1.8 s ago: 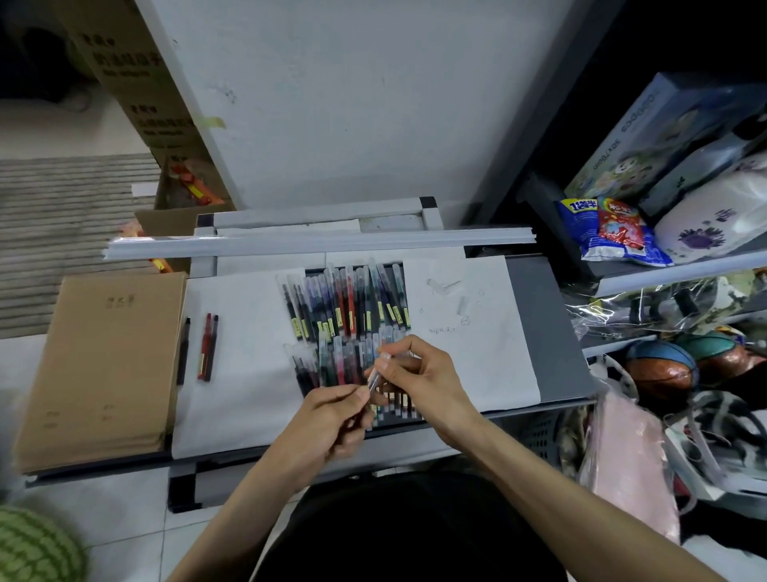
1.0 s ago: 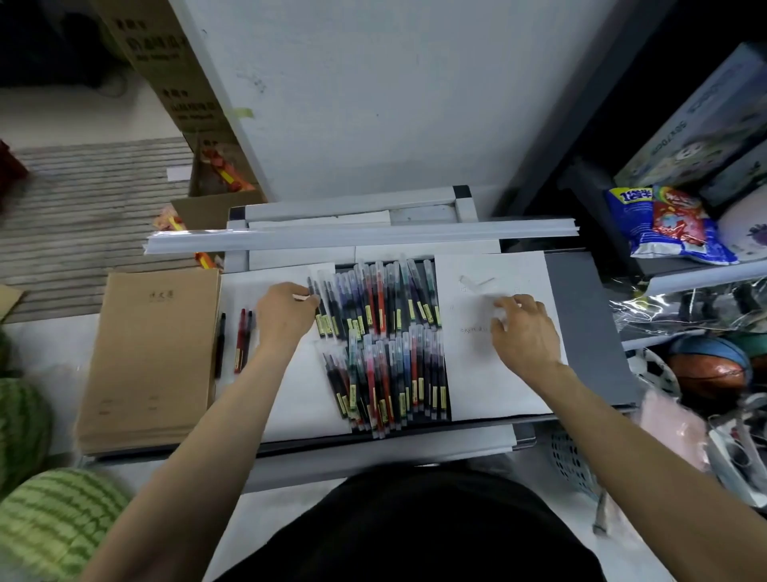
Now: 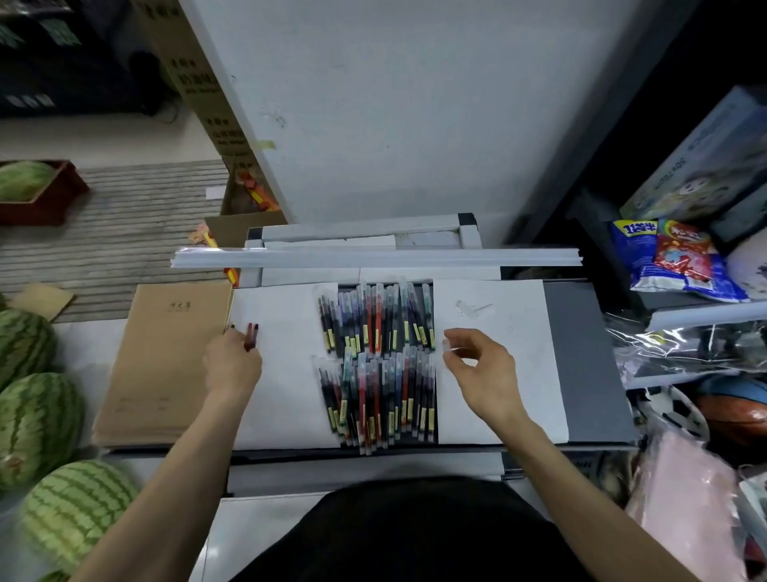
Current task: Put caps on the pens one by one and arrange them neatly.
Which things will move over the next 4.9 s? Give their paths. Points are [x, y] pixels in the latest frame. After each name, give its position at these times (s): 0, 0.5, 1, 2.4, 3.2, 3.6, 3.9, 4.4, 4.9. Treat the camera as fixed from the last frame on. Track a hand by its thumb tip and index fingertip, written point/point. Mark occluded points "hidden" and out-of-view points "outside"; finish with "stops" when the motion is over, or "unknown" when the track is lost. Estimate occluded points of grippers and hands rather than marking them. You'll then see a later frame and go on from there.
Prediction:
red gel pen: [249, 337] [257, 337] [380, 352] [433, 356] [444, 329] stops
black gel pen: [255, 337] [255, 337] [255, 337] [255, 337] [254, 346] [261, 357] [295, 353] [401, 357] [412, 360]
clear pen cap: [449, 347] [447, 342] [440, 338] [438, 336] [434, 300] stops
clear pen cap: hidden hidden hidden hidden hidden hidden [463, 306] [445, 314] [441, 328]
left hand: [247, 350]/[249, 353] [255, 348]/[257, 347] [373, 355]/[384, 350] [409, 367]/[423, 370] [248, 373]/[246, 359] [261, 374]/[258, 367] [301, 357]/[295, 354] [403, 360]/[412, 367] [416, 355]/[432, 364]
right hand: [448, 348]/[446, 335] [450, 342]/[449, 331] [446, 343]/[440, 332] [433, 339]/[424, 345] [439, 314]/[442, 323] [478, 315]/[465, 295] [483, 316]/[464, 304] [448, 309]/[444, 300] [457, 312]/[447, 313]

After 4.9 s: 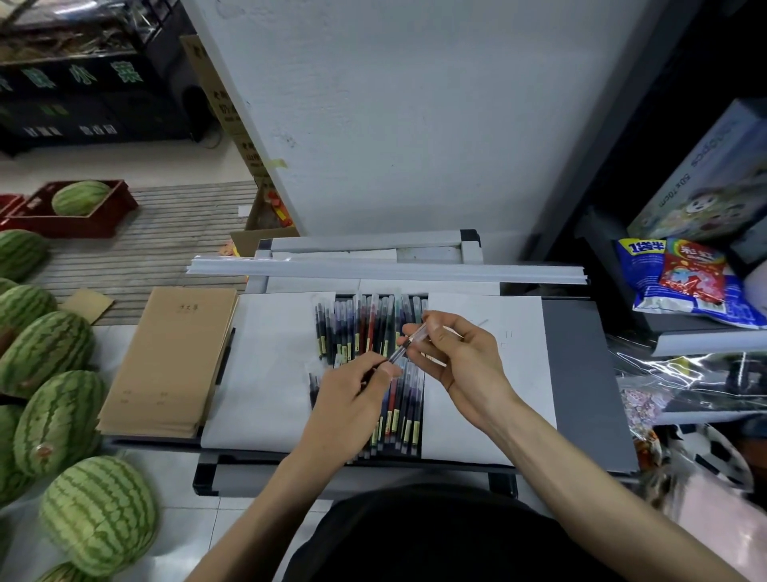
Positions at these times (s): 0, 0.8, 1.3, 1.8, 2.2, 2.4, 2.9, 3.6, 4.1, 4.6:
black gel pen: [381, 366] [386, 371] [376, 394] [377, 390] hidden hidden hidden hidden hidden hidden
black gel pen: [225, 356] [225, 356] [225, 356] [225, 356] [225, 356] [225, 356] [229, 347] [297, 367] [376, 388] [379, 392]
clear pen cap: [415, 336] [402, 349] hidden hidden hidden hidden hidden hidden hidden hidden
clear pen cap: [479, 324] [479, 324] [480, 326] [481, 328] [464, 346] [439, 360] [417, 361] [411, 362] [410, 366] [407, 375]
left hand: [387, 362]/[402, 371] [390, 367]/[402, 384] [386, 389]/[382, 403] [381, 385]/[372, 384] [341, 362]/[340, 360] [271, 355]/[264, 343] [240, 382]/[226, 366] [296, 375]/[307, 379] [383, 386]/[397, 404] [387, 386]/[404, 410]
right hand: [431, 321]/[421, 322] [408, 331]/[402, 332] [454, 348]/[445, 336] [503, 355]/[482, 328] [473, 354]/[462, 341] [447, 363]/[437, 356] [419, 362]/[412, 356] [414, 364]/[407, 359] [424, 345]/[412, 348] [416, 356]/[403, 360]

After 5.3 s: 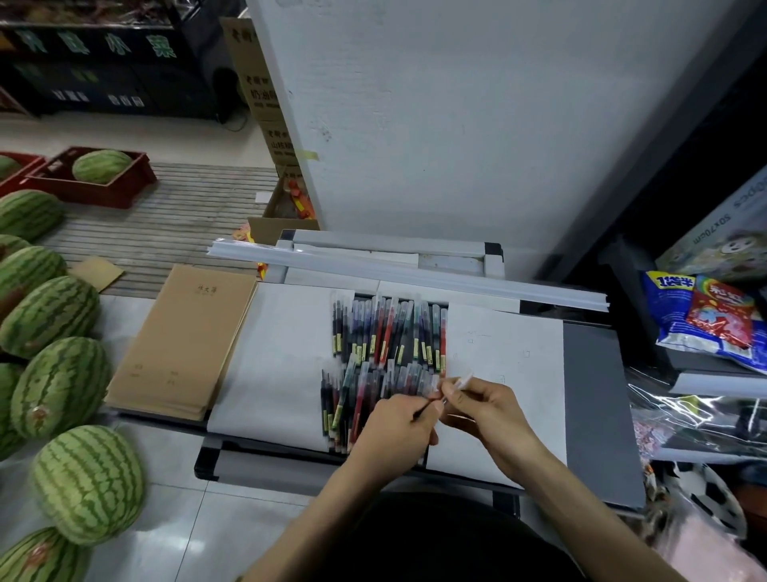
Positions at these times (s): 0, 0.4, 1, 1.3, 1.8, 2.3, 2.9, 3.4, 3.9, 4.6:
black gel pen: [436, 401] [446, 414] [430, 414] hidden hidden hidden hidden hidden hidden hidden
clear pen cap: [460, 384] [457, 381] [435, 385] hidden hidden hidden hidden hidden hidden hidden
bunch of capped pens with green ones: hidden hidden [333, 399] [330, 400] [331, 396] [328, 392] [325, 391] [322, 386] [337, 372] [332, 373]
bunch of dark capped pens: hidden hidden [418, 411] [418, 408] [410, 403] [421, 400] [429, 390] [444, 392] [461, 388] [466, 387]
left hand: [437, 401]/[435, 437] [391, 409]/[389, 432] [338, 405]/[337, 406] [343, 400]/[303, 394] [356, 410]/[320, 391] [343, 412]/[318, 392] [324, 400]/[320, 400] [323, 389]/[319, 398] [349, 373]/[347, 391] [349, 362]/[342, 386]
right hand: [446, 385]/[435, 393] [439, 376]/[454, 399] [434, 390]/[448, 412] [421, 402]/[448, 406] [386, 411]/[436, 399] [409, 411]/[438, 402] [422, 390]/[443, 398] [440, 390]/[449, 403] [446, 374]/[446, 386] [444, 366]/[447, 397]

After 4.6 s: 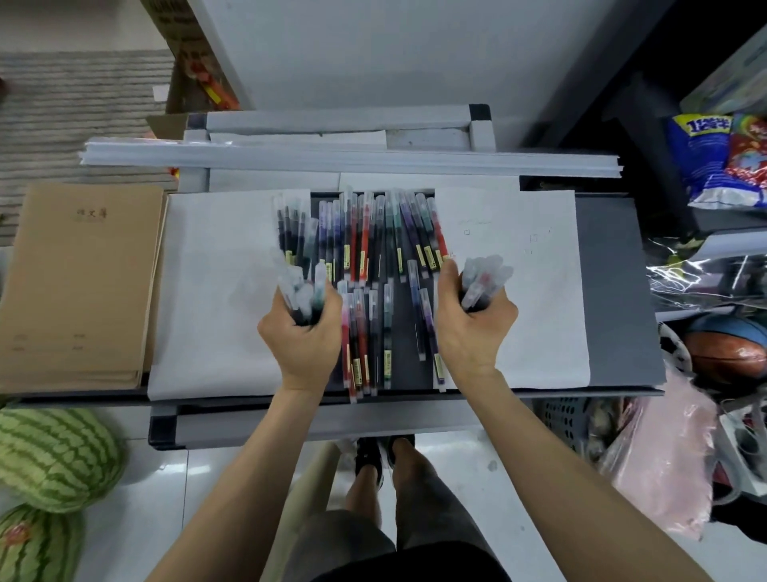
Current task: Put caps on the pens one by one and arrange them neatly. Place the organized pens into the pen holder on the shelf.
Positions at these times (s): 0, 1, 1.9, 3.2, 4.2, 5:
bunch of capped pens with green ones: [303, 301] [323, 311] [375, 314] outside outside outside
bunch of dark capped pens: [479, 290] [472, 301] [530, 331] outside outside outside
left hand: [324, 283]/[320, 315] [343, 284]/[329, 315] [423, 329]/[392, 315] outside outside outside
right hand: [447, 269]/[456, 307] [438, 288]/[457, 326] [498, 324]/[522, 360] outside outside outside

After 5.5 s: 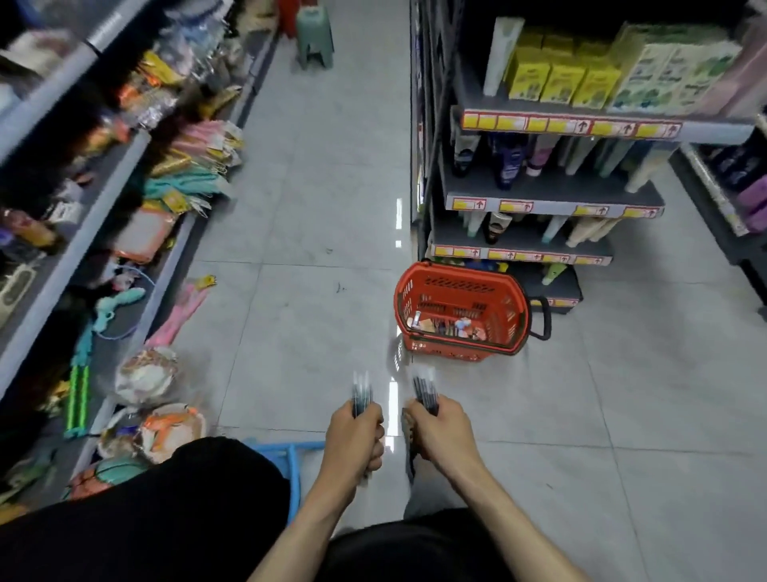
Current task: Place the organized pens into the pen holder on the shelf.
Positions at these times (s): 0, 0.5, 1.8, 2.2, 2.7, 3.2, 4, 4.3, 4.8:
bunch of capped pens with green ones: [362, 402] [309, 269] [113, 173] [32, 200] outside outside outside outside outside
bunch of dark capped pens: [425, 397] [367, 239] [131, 122] [48, 149] outside outside outside outside outside
left hand: [375, 419]/[372, 419] [327, 255]/[323, 256] [114, 143]/[111, 144] [28, 167]/[30, 169] outside outside outside outside outside
right hand: [409, 403]/[420, 420] [353, 243]/[369, 249] [121, 124]/[140, 123] [46, 155]/[55, 152] outside outside outside outside outside

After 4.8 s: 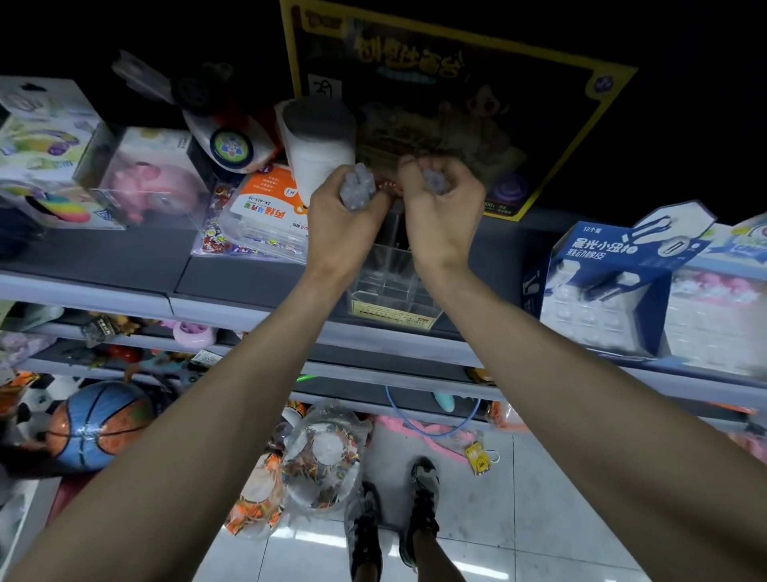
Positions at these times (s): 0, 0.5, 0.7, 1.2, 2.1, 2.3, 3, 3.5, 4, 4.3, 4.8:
bunch of capped pens with green ones: [358, 192] [359, 212] [359, 217] [386, 228] [386, 228] [386, 228] hidden hidden hidden hidden hidden
bunch of dark capped pens: [435, 184] [412, 212] [417, 207] [424, 224] [424, 224] [424, 224] hidden hidden hidden hidden hidden
left hand: [382, 201]/[377, 202] [379, 231]/[376, 229] [379, 239]/[377, 228] [353, 304]/[350, 296] outside outside outside unknown
right hand: [406, 165]/[417, 185] [430, 177]/[422, 180] [413, 188]/[418, 186] [441, 289]/[454, 262] outside outside outside outside unknown

